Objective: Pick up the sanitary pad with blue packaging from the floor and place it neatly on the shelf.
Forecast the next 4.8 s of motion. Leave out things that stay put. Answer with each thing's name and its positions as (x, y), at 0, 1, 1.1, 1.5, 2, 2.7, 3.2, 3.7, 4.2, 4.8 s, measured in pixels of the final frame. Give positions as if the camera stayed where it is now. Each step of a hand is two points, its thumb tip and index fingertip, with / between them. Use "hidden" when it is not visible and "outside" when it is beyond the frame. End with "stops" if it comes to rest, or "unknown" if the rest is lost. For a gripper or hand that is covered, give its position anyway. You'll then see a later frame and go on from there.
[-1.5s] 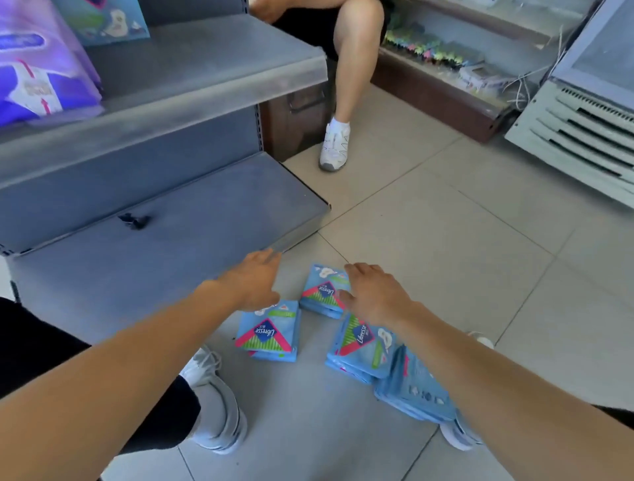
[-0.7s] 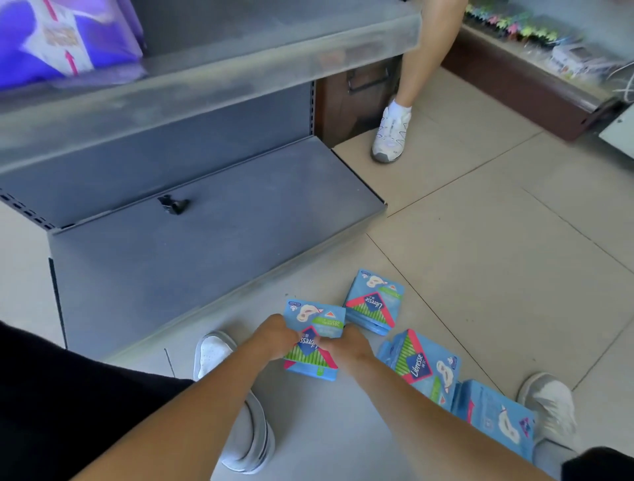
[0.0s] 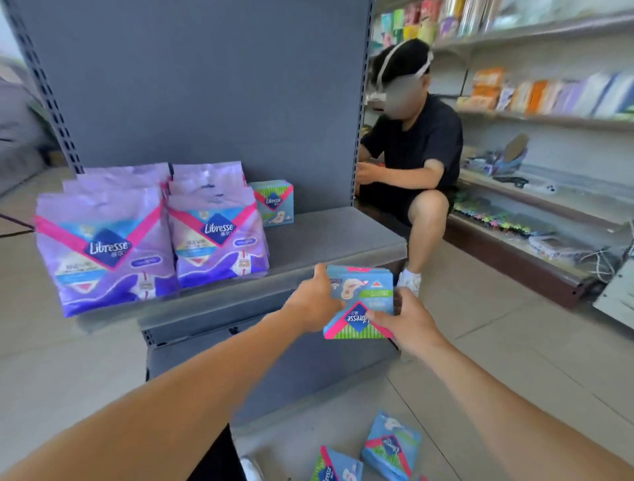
blue sanitary pad packs: (359, 303) (337, 180) (335, 183) (322, 197) (322, 201) (312, 194) stops
left hand: (344, 299)/(325, 266) (328, 181)/(320, 142) (328, 185)/(320, 148) (310, 194)/(312, 172) (313, 191)/(341, 170) (303, 188)/(330, 167) (304, 191)/(325, 177) (300, 179)/(327, 173) (277, 205)/(315, 175) (312, 217)/(331, 180)
right hand: (365, 313)/(380, 299) (344, 187)/(353, 176) (341, 191)/(350, 180) (329, 197)/(337, 185) (336, 216)/(330, 203) (318, 216)/(316, 198) (316, 215)/(311, 195) (315, 214)/(313, 193) (318, 218)/(314, 195) (332, 217)/(332, 199)

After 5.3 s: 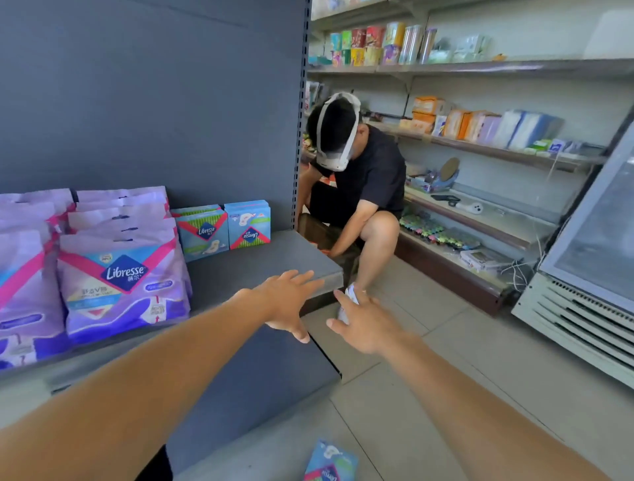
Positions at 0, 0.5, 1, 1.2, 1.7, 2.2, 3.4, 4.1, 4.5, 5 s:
blue sanitary pad pack: hidden outside outside outside outside outside (315, 261) (287, 228) (273, 236) (260, 236)
blue sanitary pad pack: hidden hidden hidden hidden outside (285, 462) (192, 238) (220, 217) (214, 234) (213, 240)
left hand: (307, 338)/(323, 276) outside/(316, 418) outside outside outside outside (177, 240)/(168, 217) (200, 212)/(198, 196) (195, 224)/(190, 222) (203, 236)/(222, 215)
right hand: (329, 317)/(338, 288) (350, 471)/(359, 429) outside outside outside outside (329, 265)/(343, 243) (298, 230)/(306, 223) (281, 237)/(287, 224) (270, 235)/(267, 212)

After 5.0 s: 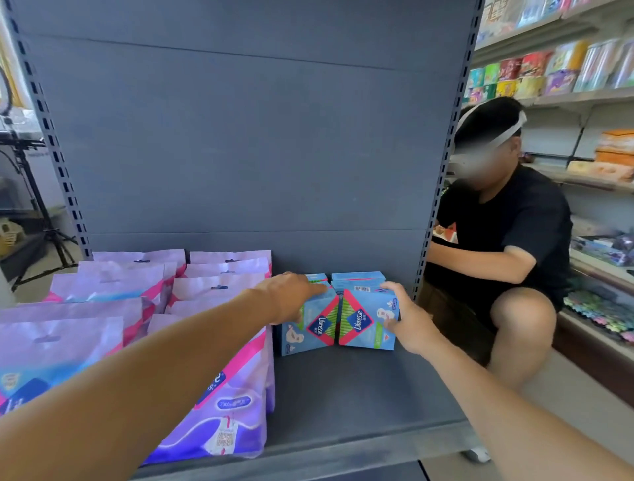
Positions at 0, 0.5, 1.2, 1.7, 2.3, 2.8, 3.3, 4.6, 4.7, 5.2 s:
blue sanitary pad pack: (368, 319) (355, 309) (357, 312) (356, 326) (356, 326) (356, 326) (353, 315) (364, 317) (361, 315) (357, 315)
blue sanitary pad pack: (309, 322) (304, 315) (303, 318) (294, 326) (294, 326) (294, 326) (303, 322) stops
left hand: (299, 311)/(324, 285) (301, 305)/(311, 284) (303, 305)/(304, 282) (349, 374)/(349, 324) (320, 467)/(322, 383) (311, 379)/(313, 323) (316, 297)/(327, 282) (299, 309)/(306, 287) (292, 303)/(306, 284) (293, 305)/(303, 280)
right hand: (381, 317)/(381, 286) (365, 304)/(368, 277) (370, 323)/(374, 278) (383, 379)/(393, 334) (425, 479)/(436, 395) (391, 388)/(393, 326) (353, 308)/(335, 282) (383, 311)/(383, 290) (381, 307)/(381, 286) (374, 310)/(369, 276)

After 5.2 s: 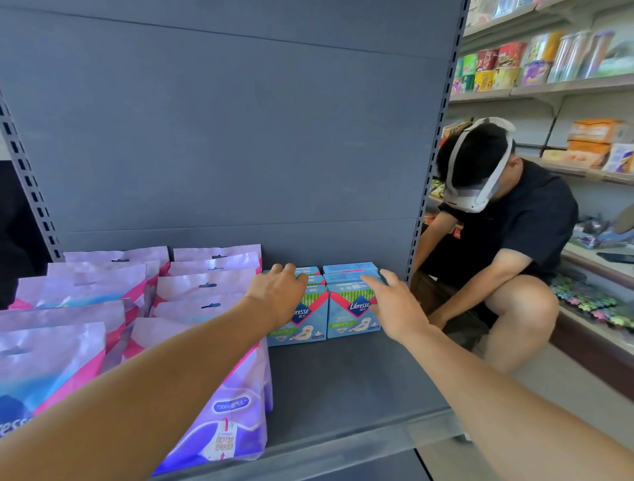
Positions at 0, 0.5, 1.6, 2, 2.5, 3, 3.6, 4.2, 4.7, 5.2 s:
blue sanitary pad pack: (299, 315) (299, 295) stops
blue sanitary pad pack: hidden hidden outside outside outside outside outside (310, 465) (284, 329) (296, 313)
blue sanitary pad pack, plain back showing: hidden hidden outside outside outside outside outside outside (326, 351) (324, 345)
left hand: (287, 302)/(296, 276) (343, 367)/(354, 313) outside outside outside outside outside (320, 450)/(346, 377) (293, 305)/(298, 291) (282, 311)/(286, 298)
right hand: (370, 304)/(365, 269) (398, 368)/(383, 321) outside outside outside outside outside (445, 463)/(446, 425) (356, 330)/(362, 303) (343, 335)/(346, 312)

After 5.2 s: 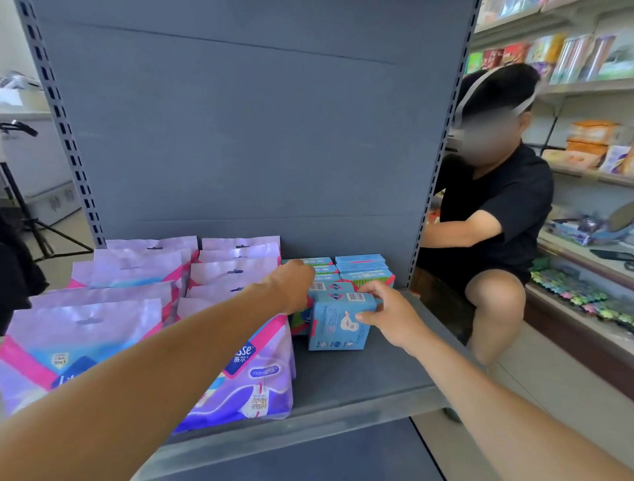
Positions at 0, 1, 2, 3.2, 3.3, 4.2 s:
blue sanitary pad pack: (315, 296) (331, 286) (326, 290) (311, 281) stops
blue sanitary pad pack, plain back showing: (342, 321) (333, 324) (326, 323) (316, 306) stops
left hand: (302, 294)/(304, 283) (326, 321)/(323, 287) (312, 319)/(311, 287) (372, 370)/(379, 320) (397, 409)/(406, 347) outside
right hand: (355, 316)/(358, 296) (345, 316)/(349, 287) (339, 320)/(341, 283) (388, 374)/(389, 324) (421, 418)/(423, 362) outside

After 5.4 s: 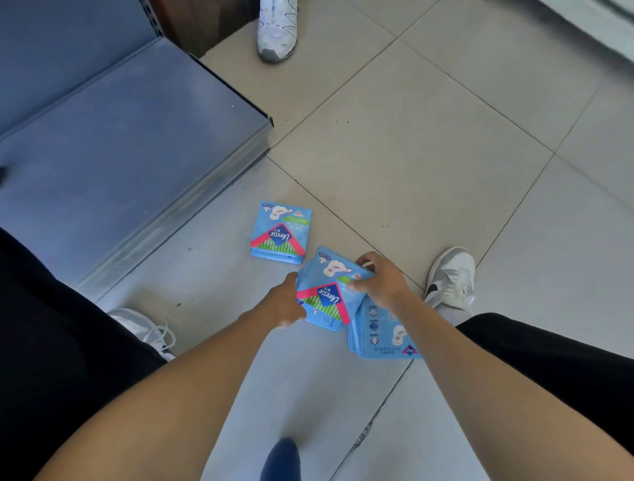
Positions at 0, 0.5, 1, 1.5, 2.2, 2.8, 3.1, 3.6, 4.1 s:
stack of blue sanitary pad packs: (332, 286) (341, 287) (300, 269) (92, 216) hidden hidden hidden outside outside
left hand: (300, 313)/(300, 279) (312, 304)/(300, 289) (253, 287)/(259, 267) (68, 249)/outside unknown
right hand: (350, 285)/(358, 269) (364, 283)/(370, 275) (332, 264)/(334, 246) (176, 159)/(159, 113) unknown

